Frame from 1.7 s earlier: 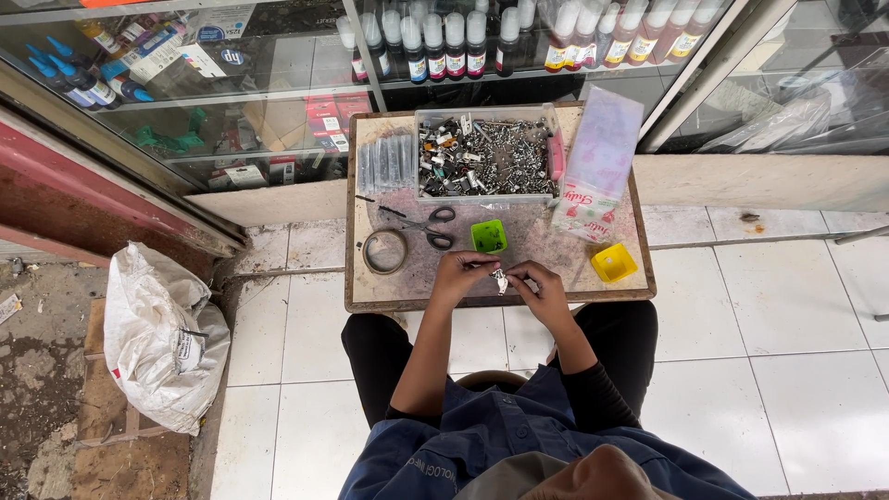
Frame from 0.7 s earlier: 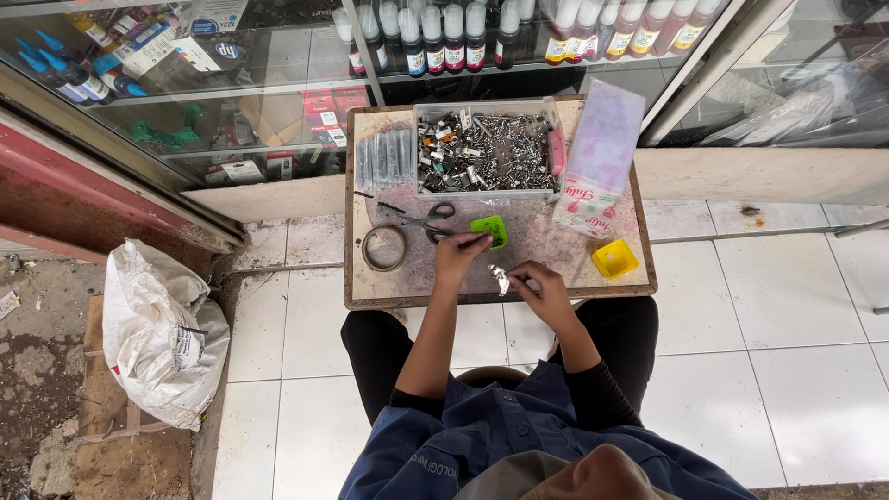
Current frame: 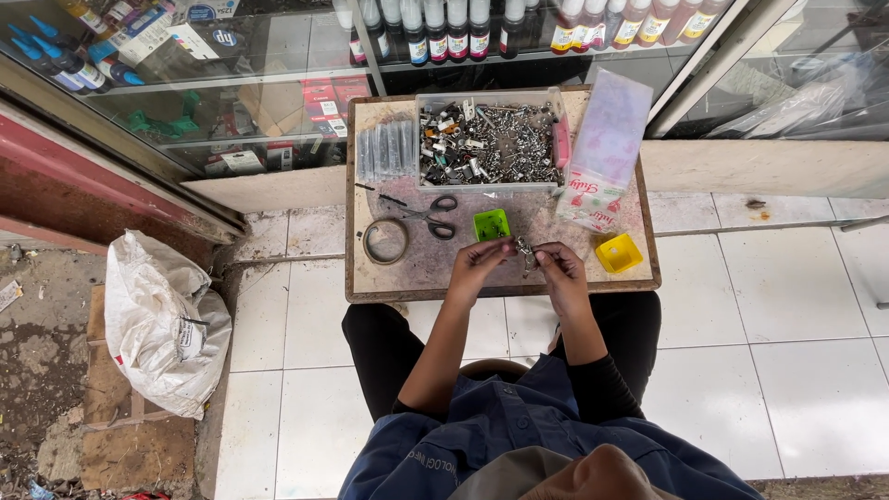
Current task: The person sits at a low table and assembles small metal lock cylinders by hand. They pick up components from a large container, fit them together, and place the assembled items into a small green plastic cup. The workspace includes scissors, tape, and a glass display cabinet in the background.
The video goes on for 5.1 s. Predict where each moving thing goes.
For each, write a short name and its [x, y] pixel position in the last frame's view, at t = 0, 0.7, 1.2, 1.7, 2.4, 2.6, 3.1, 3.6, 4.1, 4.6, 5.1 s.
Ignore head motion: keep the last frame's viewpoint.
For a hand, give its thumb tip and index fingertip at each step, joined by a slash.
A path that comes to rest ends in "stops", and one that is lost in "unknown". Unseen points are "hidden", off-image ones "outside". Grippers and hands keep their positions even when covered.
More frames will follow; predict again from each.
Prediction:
shiny metal piece with small parts clinging to it: [524, 250] [513, 257] [510, 256] [505, 258] [504, 258] [505, 260] [521, 244] [520, 241] [510, 251] stops
left hand: [514, 246]/[512, 237] [508, 247]/[503, 233] [510, 256]/[502, 242] [496, 250]/[492, 240] [500, 255]/[496, 246] [496, 256]/[496, 251] [495, 237]/[491, 230] [510, 239]/[506, 227] [509, 247]/[503, 238] [506, 247]/[500, 240] [500, 250]/[499, 240]
right hand: [538, 252]/[536, 249] [525, 258]/[523, 255] [521, 256]/[519, 252] [517, 257]/[515, 252] [515, 257]/[512, 253] [516, 256]/[512, 254] [533, 243]/[529, 240] [534, 245]/[532, 242] [521, 249]/[522, 246] stops

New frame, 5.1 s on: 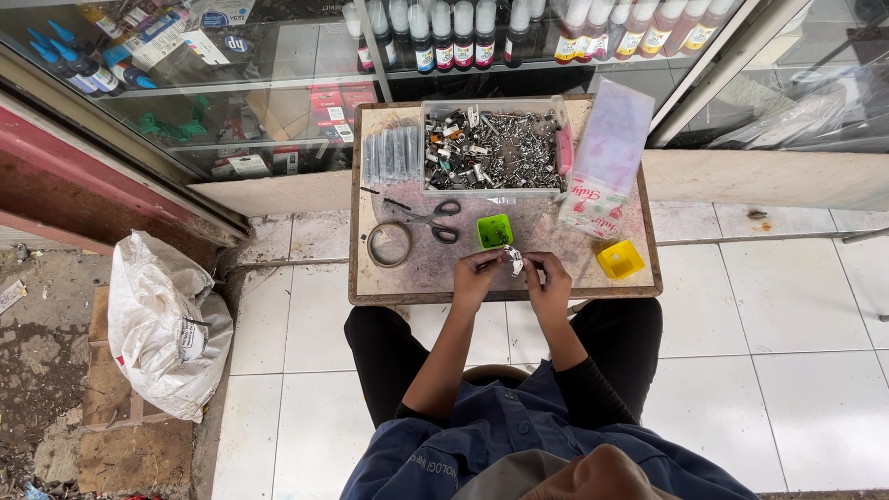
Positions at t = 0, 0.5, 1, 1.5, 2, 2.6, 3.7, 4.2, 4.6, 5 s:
shiny metal piece with small parts clinging to it: [514, 260] [518, 251] [503, 262] [498, 268] [495, 264] [485, 264] [488, 268] [494, 284] stops
left hand: [503, 258]/[502, 248] [515, 250]/[509, 238] [498, 274]/[496, 263] [494, 280]/[494, 268] [490, 277]/[489, 264] [481, 275]/[478, 261] [485, 278]/[483, 263] [489, 293]/[490, 279] stops
right hand: [527, 258]/[525, 256] [531, 254]/[529, 251] [508, 264]/[510, 257] [507, 268]/[504, 266] [503, 260]/[501, 258] [496, 223]/[500, 213] [490, 256]/[490, 257] [496, 274]/[504, 275] [491, 277]/[499, 276] [495, 281]/[502, 283]

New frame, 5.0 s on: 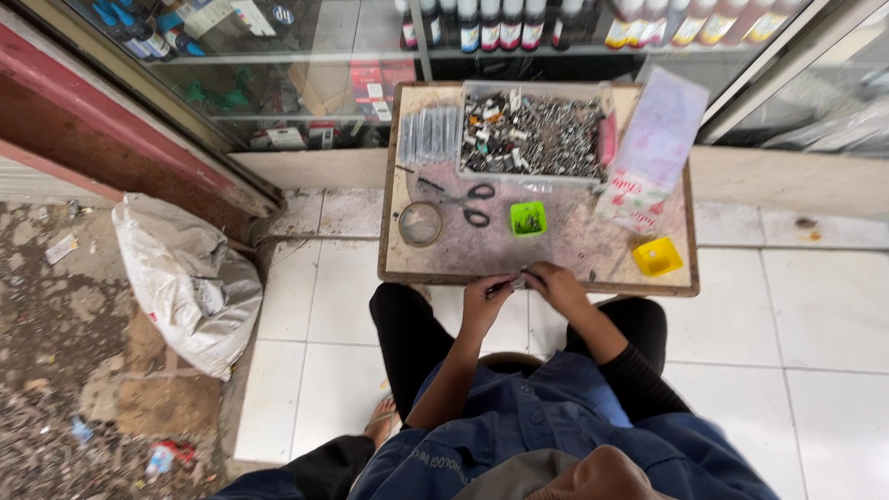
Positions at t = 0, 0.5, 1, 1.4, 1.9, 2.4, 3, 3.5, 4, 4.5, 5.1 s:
shiny metal piece with small parts clinging to it: [518, 281] [491, 281] [472, 270] [503, 275] [505, 265] [512, 259] [534, 251] [559, 246] [533, 272] [518, 289] [513, 323]
left hand: [512, 284]/[513, 274] [484, 287]/[484, 278] [465, 280]/[464, 269] [494, 286]/[489, 263] [500, 275]/[496, 259] [512, 252]/[509, 243] [504, 243]/[501, 238] [524, 214]/[525, 211] [523, 265]/[526, 255] [506, 279]/[508, 275] [500, 315]/[499, 313]
right hand: [521, 274]/[529, 277] [520, 212]/[527, 212] [497, 160]/[492, 149] [506, 279]/[502, 260] [508, 275]/[506, 265] [515, 264]/[515, 262] [540, 252]/[540, 254] [563, 246]/[563, 250] [538, 271]/[538, 268] [520, 286]/[522, 285] [515, 323]/[517, 321]

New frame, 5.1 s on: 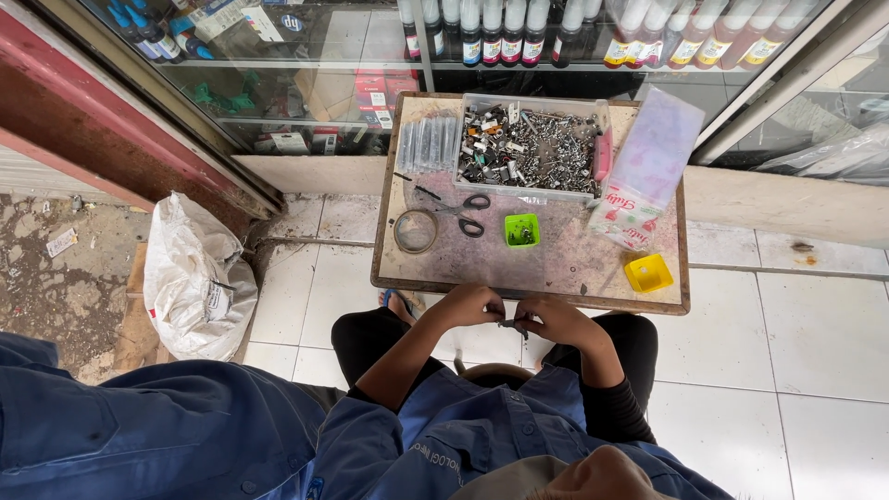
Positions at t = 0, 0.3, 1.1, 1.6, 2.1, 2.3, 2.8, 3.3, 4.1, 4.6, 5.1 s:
shiny metal piece with small parts clinging to it: [515, 325] [517, 319] [590, 171] [564, 138] [567, 140] [566, 135] [583, 127] [557, 123] stops
left hand: [503, 317]/[502, 316] [502, 285]/[504, 278] [510, 249]/[509, 228] [493, 251]/[490, 237] [491, 248]/[489, 243] [491, 249]/[490, 240] [488, 249]/[489, 240] [491, 247]/[492, 239] [493, 249]/[493, 246] stops
right hand: [518, 325]/[520, 323] [520, 318]/[522, 316] [591, 173]/[597, 170] [570, 140]/[571, 135] [566, 141]/[565, 137] [567, 136]/[565, 133] [578, 133]/[578, 128] [550, 128]/[554, 124] [558, 120]/[558, 114] [551, 114]/[554, 112] [547, 124]/[549, 122]

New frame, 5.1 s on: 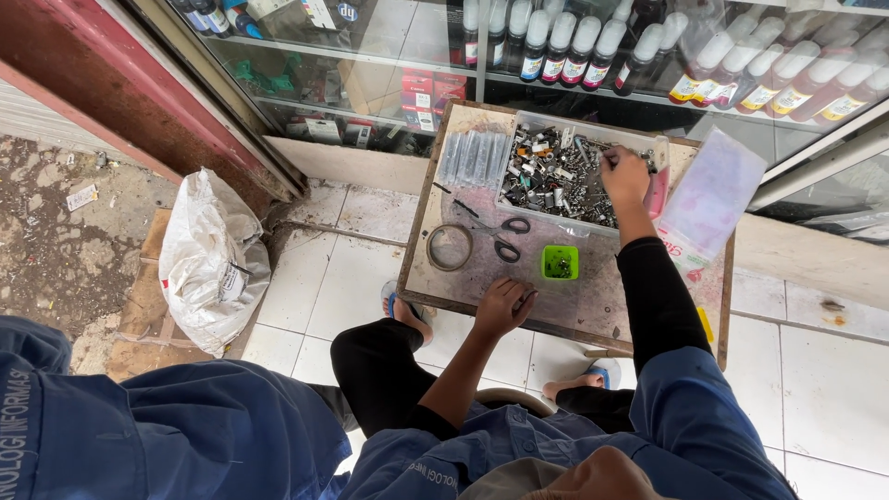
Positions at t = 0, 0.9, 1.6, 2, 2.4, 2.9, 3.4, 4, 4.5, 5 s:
shiny metal piece with small parts clinging to it: [606, 158] [623, 181] [616, 242] [583, 289] [579, 294] [575, 293] [585, 288] [619, 287] [626, 294] [622, 298]
left hand: [536, 293]/[535, 289] [542, 299]/[539, 296] [532, 286]/[539, 282] [577, 304]/[573, 280] [573, 304]/[568, 286] [572, 296]/[566, 286] [559, 291]/[558, 287] [570, 268]/[567, 264] [563, 264]/[557, 252] [580, 299]/[562, 294]
right hand: [602, 159]/[604, 157] [625, 181]/[625, 174] [622, 242]/[619, 233] [590, 286]/[585, 278] [586, 293]/[582, 286] [582, 294]/[578, 288] [590, 293]/[587, 290] [622, 293]/[620, 291] [630, 301]/[628, 298] [627, 304]/[623, 301]

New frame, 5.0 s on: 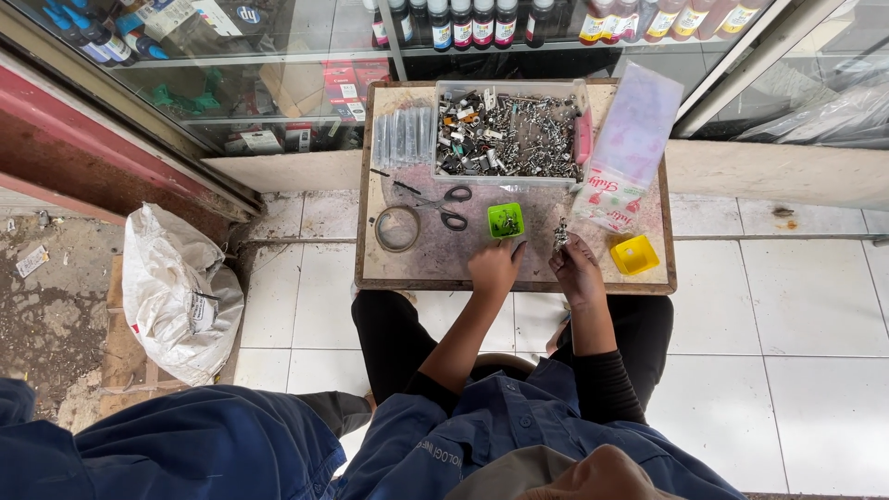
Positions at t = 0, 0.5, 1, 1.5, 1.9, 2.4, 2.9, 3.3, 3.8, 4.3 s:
shiny metal piece with small parts clinging to it: [561, 235] [551, 240] [546, 243] [525, 252] [522, 252] [527, 245] [538, 241] [527, 240] [511, 249] [509, 270]
left hand: [524, 244]/[507, 244] [519, 242]/[507, 248] [517, 248]/[515, 244] [519, 239]/[516, 234] [516, 236]/[513, 231] [510, 227]/[507, 224] [497, 192]/[498, 193] [528, 258]/[518, 238] [498, 254]/[498, 246] [504, 258]/[507, 248]
right hand: [567, 239]/[563, 238] [556, 244]/[554, 243] [553, 243]/[551, 241] [529, 250]/[528, 245] [528, 249]/[527, 245] [535, 246]/[533, 242] [547, 243]/[545, 238] [535, 242]/[535, 235] [522, 258]/[525, 236] [514, 263]/[514, 257]

